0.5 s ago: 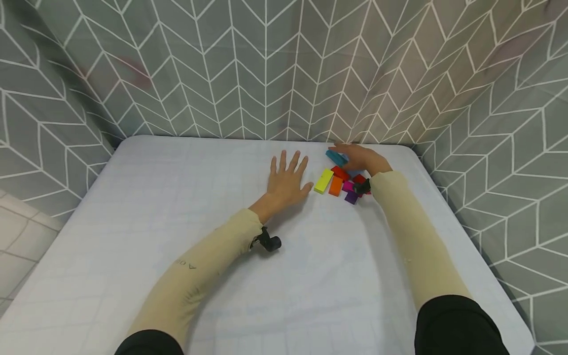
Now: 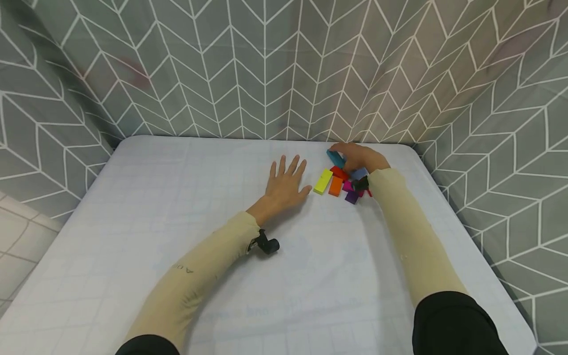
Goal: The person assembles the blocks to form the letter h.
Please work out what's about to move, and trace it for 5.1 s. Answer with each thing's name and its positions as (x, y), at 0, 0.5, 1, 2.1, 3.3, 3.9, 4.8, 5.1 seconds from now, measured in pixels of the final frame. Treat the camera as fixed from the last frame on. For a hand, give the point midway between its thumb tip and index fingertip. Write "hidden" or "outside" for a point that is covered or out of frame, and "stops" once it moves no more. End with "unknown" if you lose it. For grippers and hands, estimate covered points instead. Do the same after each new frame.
teal rectangular block: (336, 158) (336, 157) (336, 153) (299, 178) (258, 227) (251, 241) stops
left hand: (306, 173) (304, 172) (292, 163) (250, 183) (234, 214) (238, 223) (247, 238) (250, 242)
right hand: (335, 160) (336, 157) (335, 154) (296, 179) (253, 230) (245, 244) (261, 234) (282, 213)

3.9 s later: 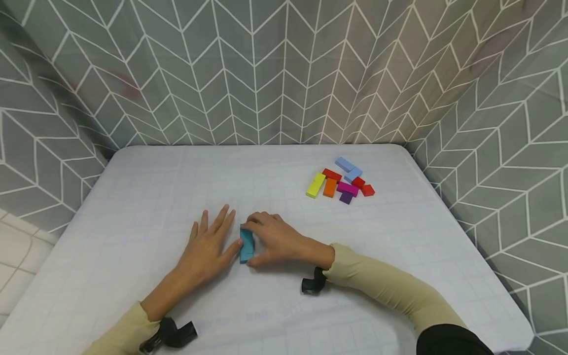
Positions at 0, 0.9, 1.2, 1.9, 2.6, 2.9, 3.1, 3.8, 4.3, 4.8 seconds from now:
yellow rectangular block: (316, 185) (316, 185) (316, 185) (316, 185) (316, 185) (316, 185) (315, 185) (314, 187) (313, 183) (301, 181)
left hand: (234, 227) (243, 242) (246, 245) (246, 248) unknown
right hand: (241, 248) (257, 237) (277, 216) (318, 184) (332, 175) (320, 181) (315, 183) (312, 188) (311, 184) (299, 183)

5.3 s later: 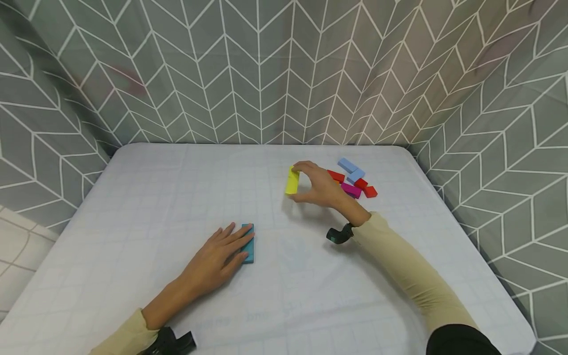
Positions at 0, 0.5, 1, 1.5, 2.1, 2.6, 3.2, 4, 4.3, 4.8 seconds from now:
yellow rectangular block: (292, 181) (282, 183) (268, 192) (255, 201) (249, 206) stops
right hand: (289, 183) (278, 184) (265, 193) (251, 204) (244, 208) (244, 211) (245, 211) (248, 209) (260, 200) (287, 183)

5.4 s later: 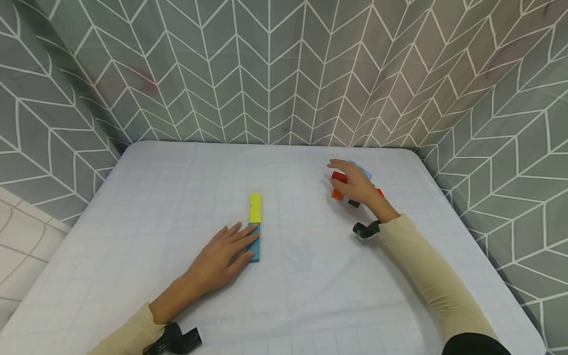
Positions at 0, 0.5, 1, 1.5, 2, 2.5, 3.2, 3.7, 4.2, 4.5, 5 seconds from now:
light blue rectangular block: (367, 176) (367, 176) (367, 176) (362, 176) (362, 177) (361, 177) (363, 176) (360, 170) (346, 163) (336, 159) (319, 158)
left hand: (254, 246) (253, 243) (253, 244) (253, 244) (251, 235) (253, 229) stops
right hand: (329, 173) (348, 167) (357, 170) (360, 175) (362, 178) (362, 177) (363, 175) (361, 170) (347, 162) (336, 159) (319, 157)

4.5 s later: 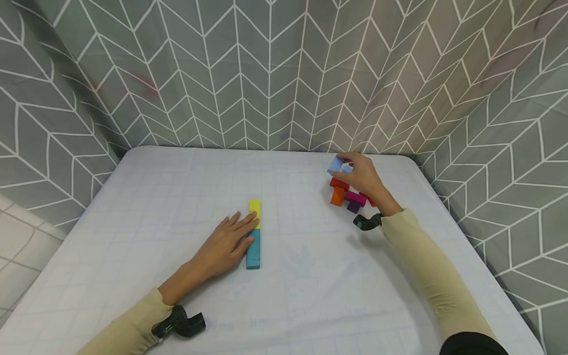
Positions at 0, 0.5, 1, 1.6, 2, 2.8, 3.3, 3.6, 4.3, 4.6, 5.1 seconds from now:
light blue rectangular block: (335, 165) (320, 163) (302, 164) (282, 171) (274, 173) (261, 184) (257, 189) stops
right hand: (335, 165) (318, 163) (300, 164) (280, 170) (270, 173) (257, 184) (253, 188) (252, 191) (252, 191) (253, 191) (267, 184)

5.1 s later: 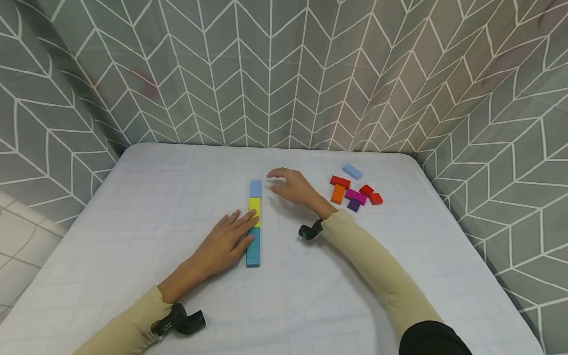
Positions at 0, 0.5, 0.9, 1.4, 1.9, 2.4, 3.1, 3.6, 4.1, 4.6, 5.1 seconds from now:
right hand: (267, 182) (278, 178) (291, 173) (309, 168) (326, 164) (337, 163) (349, 170) (349, 177) (349, 175) stops

